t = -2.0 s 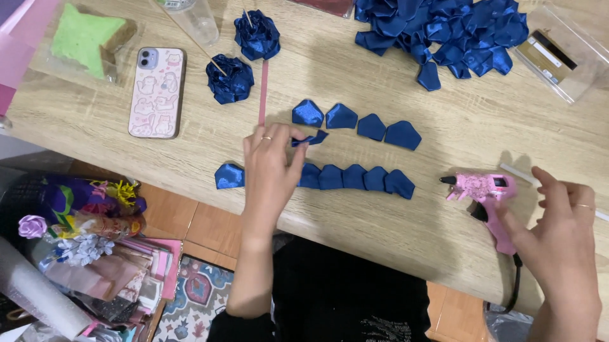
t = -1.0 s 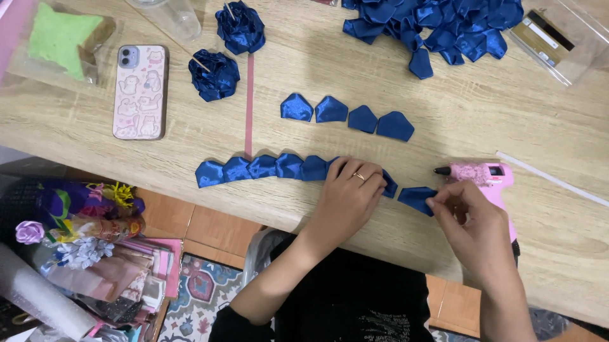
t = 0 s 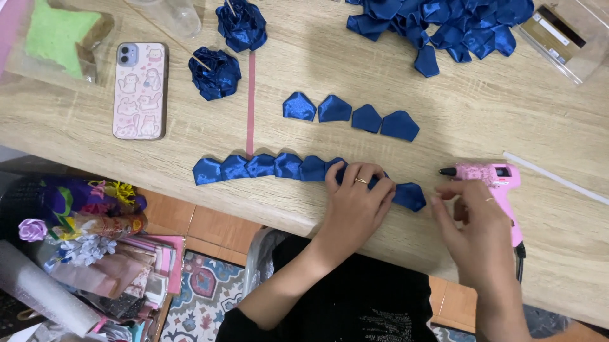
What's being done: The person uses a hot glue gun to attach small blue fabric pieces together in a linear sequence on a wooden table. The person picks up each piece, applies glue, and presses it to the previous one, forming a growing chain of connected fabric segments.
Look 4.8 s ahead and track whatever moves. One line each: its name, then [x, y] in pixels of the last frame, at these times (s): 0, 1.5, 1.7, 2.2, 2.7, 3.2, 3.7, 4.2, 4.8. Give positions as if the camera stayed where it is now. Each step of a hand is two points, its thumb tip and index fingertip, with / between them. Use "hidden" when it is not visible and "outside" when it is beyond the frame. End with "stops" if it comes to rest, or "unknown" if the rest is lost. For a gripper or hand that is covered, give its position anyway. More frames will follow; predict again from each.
pink hot glue gun: [490, 181] [475, 213] [471, 214] [470, 212] [497, 185] [498, 183] [503, 186] stops
blue satin petal: [400, 125] [400, 125] [400, 125] [400, 125] [400, 125] [403, 126] [444, 172] [429, 199] [428, 193]
left hand: [392, 189]/[389, 190] [400, 209]/[405, 203] [399, 210]/[405, 201] [398, 207]/[404, 203] [397, 210]/[401, 204] [392, 132]/[397, 124] [433, 174]/[433, 169] [405, 207]/[417, 190] [418, 223]/[417, 193]
right hand: [435, 201]/[440, 195] [466, 242]/[456, 223] [465, 241]/[454, 226] [465, 239]/[454, 218] [487, 211]/[496, 183] [501, 206]/[519, 175] [506, 198]/[532, 173] [450, 206]/[451, 202] [447, 201]/[445, 199]

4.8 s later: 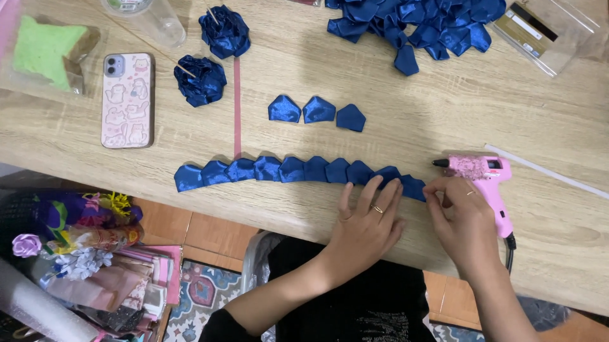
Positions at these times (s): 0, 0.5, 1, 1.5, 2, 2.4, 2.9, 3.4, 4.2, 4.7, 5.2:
pink hot glue gun: [481, 174] [481, 174] [478, 174] [498, 181] [463, 194] [443, 199] [443, 196] [460, 182] [463, 172] stops
chain of blue satin petals: [291, 169] [291, 169] [264, 166] [256, 166] stops
blue satin petal: [388, 178] [388, 178] [359, 170] [351, 164] [351, 164] [351, 164] [351, 164] [351, 164] [351, 164] hidden hidden
blue satin petal: [412, 188] [411, 190] [386, 181] [379, 172] stops
blue satin petal: [350, 118] [350, 118] [350, 118] [350, 118] [350, 118] [350, 118] [350, 118] [350, 118] [362, 127] [421, 182] [397, 188]
left hand: [403, 217]/[401, 188] [396, 221]/[397, 188] [333, 174]/[330, 162] [378, 201]/[383, 189] [376, 201]/[380, 193] [376, 202]/[381, 190] [376, 201]/[381, 189] [362, 189]/[373, 183] [343, 120]/[345, 126] [405, 186]/[398, 176] [370, 185]/[376, 187]
right hand: [431, 195]/[429, 193] [459, 192]/[458, 190] [473, 208]/[492, 191] [475, 220]/[476, 216] [445, 219]/[437, 185] [438, 223]/[416, 210] [439, 220]/[417, 194] [448, 210]/[453, 193] [471, 194]/[487, 156] [435, 195]/[444, 179] [411, 201]/[402, 196]

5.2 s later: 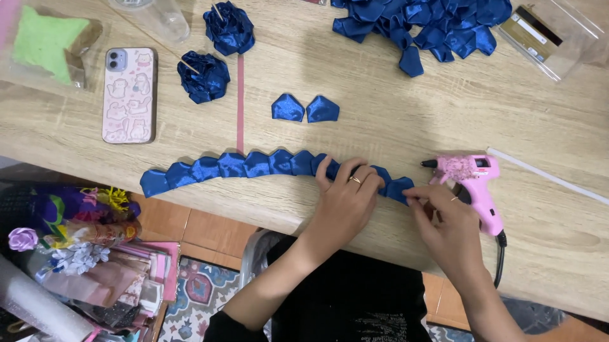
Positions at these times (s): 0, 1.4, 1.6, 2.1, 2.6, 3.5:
pink hot glue gun: [471, 174] [468, 171] [501, 173] [459, 197] [446, 192] [446, 190]
chain of blue satin petals: [256, 164] [256, 164] [258, 165] [240, 159] stops
blue satin petal: hidden hidden [352, 169] [333, 154] stops
blue satin petal: [379, 178] [379, 178] [377, 177] [359, 158] stops
blue satin petal: [400, 189] [398, 188] [402, 190] [384, 168] stops
left hand: [373, 185]/[379, 187] [366, 189]/[387, 180] [378, 209]/[395, 191] [386, 204]/[392, 183] [383, 200]/[384, 185] [382, 200]/[384, 188]
right hand: [414, 202]/[405, 196] [465, 208]/[478, 189] [486, 212]/[493, 189] [447, 226]/[429, 184] [441, 220]/[419, 188] [441, 216]/[426, 194]

